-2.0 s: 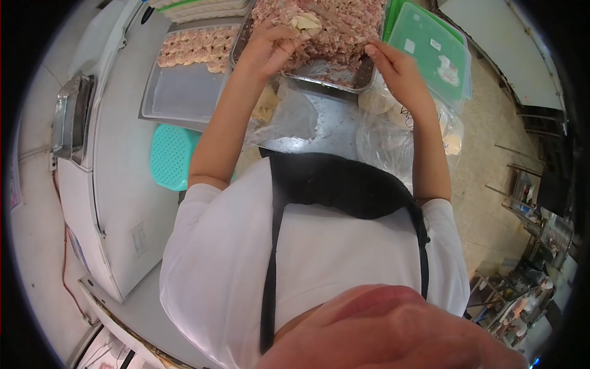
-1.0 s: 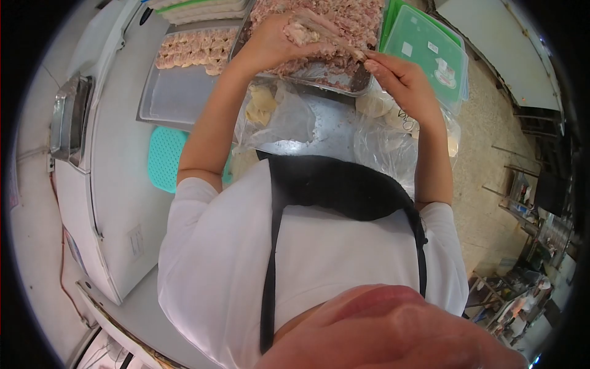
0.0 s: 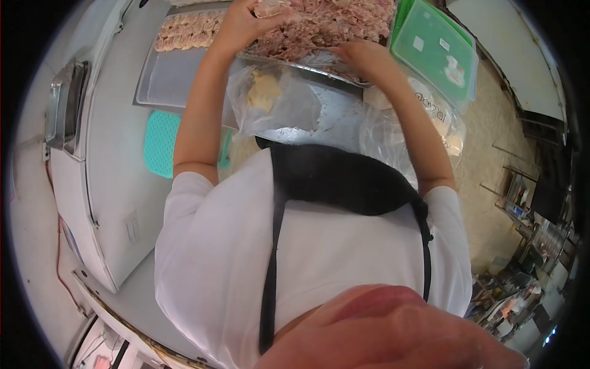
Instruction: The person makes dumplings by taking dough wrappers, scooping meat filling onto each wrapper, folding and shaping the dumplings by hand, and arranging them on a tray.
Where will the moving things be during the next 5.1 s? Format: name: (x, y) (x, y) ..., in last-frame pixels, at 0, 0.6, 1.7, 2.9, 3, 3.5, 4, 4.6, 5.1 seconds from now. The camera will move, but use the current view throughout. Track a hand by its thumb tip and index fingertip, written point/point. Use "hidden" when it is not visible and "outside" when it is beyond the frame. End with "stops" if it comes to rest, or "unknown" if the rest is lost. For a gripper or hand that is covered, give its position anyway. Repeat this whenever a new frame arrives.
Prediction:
flat filling spatula: (323, 49) (326, 33) (347, 34) (255, 48) (239, 51) (338, 52) (270, 31) (266, 48) (317, 83)
dumpling wrapper / meat dumpling: (272, 8) (298, 30) (312, 18) (239, 34) (220, 41) (186, 40) (241, 26) (204, 31) (193, 55)
left hand: (290, 23)/outside (315, 45)/(316, 26) (333, 45)/outside (246, 58)/(255, 30) (229, 64)/(236, 40) (188, 60)/(195, 31) (246, 44)/(254, 24) (203, 55)/(213, 25) (194, 65)/(186, 40)
right hand: (335, 50)/(346, 54) (368, 44)/(366, 33) (380, 52)/(376, 39) (298, 64)/(299, 50) (273, 60)/(276, 46) (342, 53)/(349, 46) (307, 59)/(318, 40) (281, 65)/(295, 49) (315, 120)/(318, 113)

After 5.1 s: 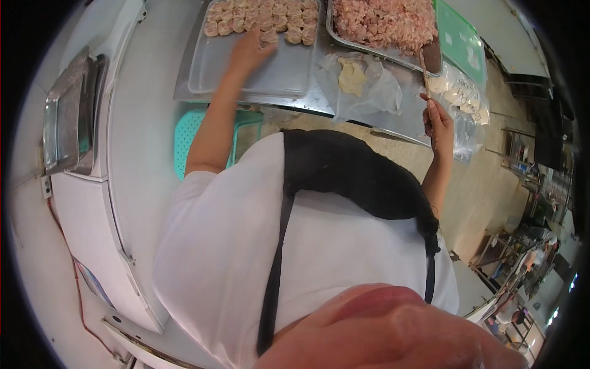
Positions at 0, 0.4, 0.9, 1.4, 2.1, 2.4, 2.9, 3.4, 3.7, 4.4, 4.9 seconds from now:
flat filling spatula: (425, 74) (422, 79) (397, 45) (406, 56) (405, 55) (385, 45) (396, 56) (400, 28) (417, 38) (444, 41) (433, 32)
dumpling wrapper / meat dumpling: (269, 37) (281, 31) stops
dumpling wrapper / meat dumpling: hidden hidden hidden (357, 73) (355, 44) (369, 56) (346, 46) (388, 14) (386, 17) (417, 25) (395, 16)
left hand: (276, 47)/(263, 20) (285, 38)/(271, 16) (368, 56)/(352, 27) (356, 74)/(354, 69) (355, 40)/(358, 36) (366, 63)/(369, 49) (346, 41)/(348, 39) outside outside (428, 40)/(430, 13) (413, 31)/(402, 21)
right hand: (430, 102)/(423, 97) (429, 108)/(422, 101) (416, 72)/(411, 59) (420, 58)/(420, 57) (413, 58)/(415, 61) (389, 47)/(395, 48) (409, 58)/(415, 61) (412, 43)/(407, 34) (434, 53)/(432, 46) (462, 59)/(449, 52) (447, 49)/(442, 38)

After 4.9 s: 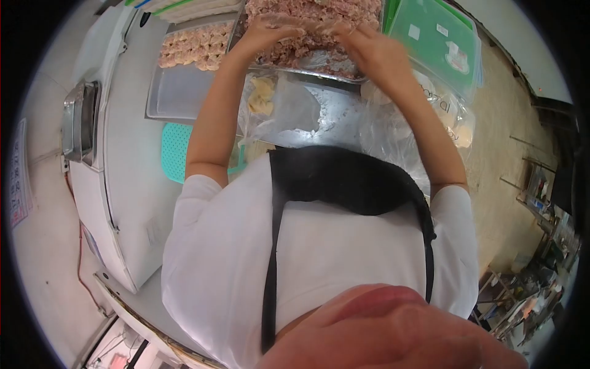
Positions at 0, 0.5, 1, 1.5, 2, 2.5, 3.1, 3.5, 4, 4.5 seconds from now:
flat filling spatula: (315, 26) (311, 44) (220, 46) (253, 68) (275, 79) (375, 34) (342, 59) (325, 69) (300, 59) (301, 32)
dumpling wrapper / meat dumpling: (278, 22) (272, 39) (191, 58) (168, 76) (194, 61) (194, 66) stops
dumpling wrapper / meat dumpling: hidden hidden hidden hidden hidden hidden hidden (260, 93) (215, 49) (247, 30)
left hand: (300, 33)/(294, 24) (283, 57)/(285, 21) (206, 72)/(201, 41) (175, 84)/(166, 65) (200, 66)/(189, 51) (229, 72)/(229, 59) (256, 63)/(246, 53) (260, 90)/(255, 86) (197, 51)/(217, 40) (231, 17)/(246, 15)
right hand: (343, 42)/(337, 28) (347, 63)/(343, 51) (241, 62)/(246, 42) (260, 90)/(269, 79) (280, 105)/(283, 102) (391, 36)/(401, 39) (353, 71)/(356, 69) (346, 73)/(350, 73) (310, 59)/(316, 62) (306, 38)/(301, 46)

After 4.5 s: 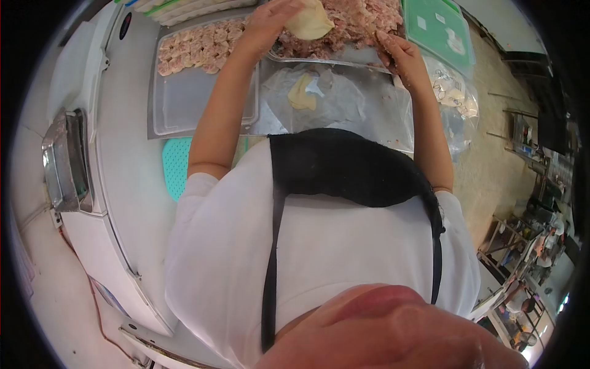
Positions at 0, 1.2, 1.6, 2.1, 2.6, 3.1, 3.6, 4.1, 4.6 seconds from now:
flat filling spatula: (371, 29) (386, 15) (405, 25) (364, 13) (382, 30) (394, 36) (299, 46) (342, 56) (368, 48)
dumpling wrapper / meat dumpling: (309, 19) (354, 7) (380, 12) (347, 12) (378, 22) (367, 27) (262, 41) (169, 82) (195, 65)
left hand: (294, 4)/(303, 4) outside (383, 29)/(374, 4) (351, 25)/(335, 16) (376, 34)/(368, 12) (371, 42)/(357, 4) (286, 50)/(273, 33) (183, 84)/(173, 70) (208, 65)/(191, 50)
right hand: (381, 36)/(367, 41) (409, 30)/(398, 16) (427, 44)/(413, 37) (385, 34)/(379, 26) (406, 41)/(394, 29) (409, 46)/(405, 38) (351, 58)/(346, 38) (351, 72)/(345, 62) (374, 51)/(382, 54)

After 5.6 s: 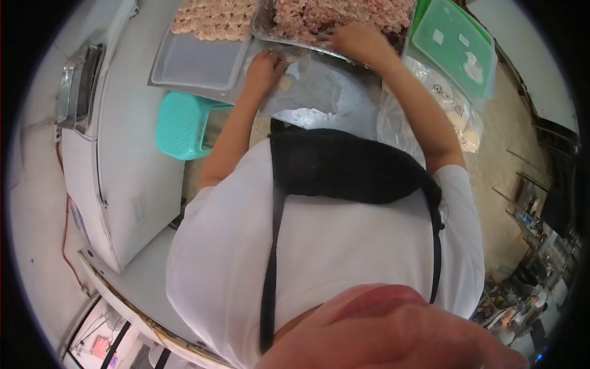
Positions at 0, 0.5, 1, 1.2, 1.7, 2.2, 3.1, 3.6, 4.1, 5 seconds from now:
flat filling spatula: (324, 38) (330, 46) (377, 50) (377, 50) (377, 50) (347, 41) (336, 36) (360, 26) (328, 45) (317, 3)
dumpling wrapper / meat dumpling: (287, 61) (271, 45) (276, 29) (279, 35) (288, 33) (214, 30) (246, 27) (249, 8) (246, 7) outside
left hand: (285, 64)/(281, 57) (262, 45)/(264, 41) (262, 25)/(277, 22) (262, 29)/(279, 28) (279, 34)/(285, 27) (195, 25)/(195, 4) (238, 27)/(248, 21) (232, 4)/outside (230, 7)/outside outside
right hand: (336, 43)/(342, 39) (337, 49)/(347, 50) (275, 43)/(282, 29) (294, 31)/(294, 29) (298, 31)/(300, 26) (363, 42)/(364, 37) (351, 41)/(351, 35) (373, 35)/(379, 38) (340, 53)/(347, 54) (334, 13)/(331, 17)

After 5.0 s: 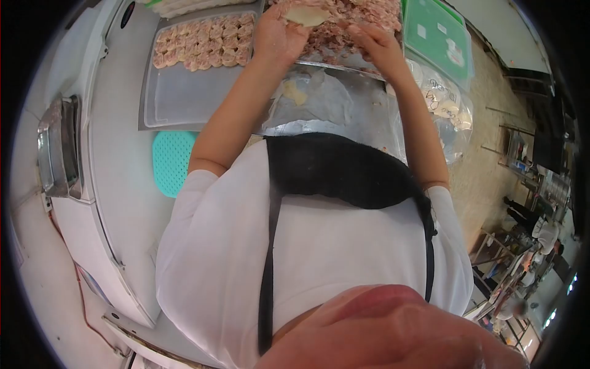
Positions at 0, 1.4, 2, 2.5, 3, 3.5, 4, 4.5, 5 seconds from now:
flat filling spatula: (339, 24) (394, 43) (416, 31) (383, 27) (399, 41) (408, 56) (301, 44) (225, 47) (329, 35)
dumpling wrapper / meat dumpling: (305, 16) (362, 27) (357, 14) (345, 16) (361, 23) (352, 24) (268, 24) (166, 54) (157, 73)
left hand: (281, 2)/outside (369, 37)/(373, 19) (372, 30)/outside (361, 30)/(350, 17) (376, 39)/(371, 14) (375, 50)/(367, 23) (286, 44)/(285, 15) (180, 66)/(173, 48) (155, 79)/(153, 63)
right hand: (353, 33)/(345, 34) (407, 54)/(395, 45) (433, 47)/(423, 39) (395, 46)/(392, 33) (417, 61)/(406, 48) (425, 62)/(412, 55) (362, 54)/(361, 38) (270, 61)/(273, 49) (335, 38)/(333, 38)

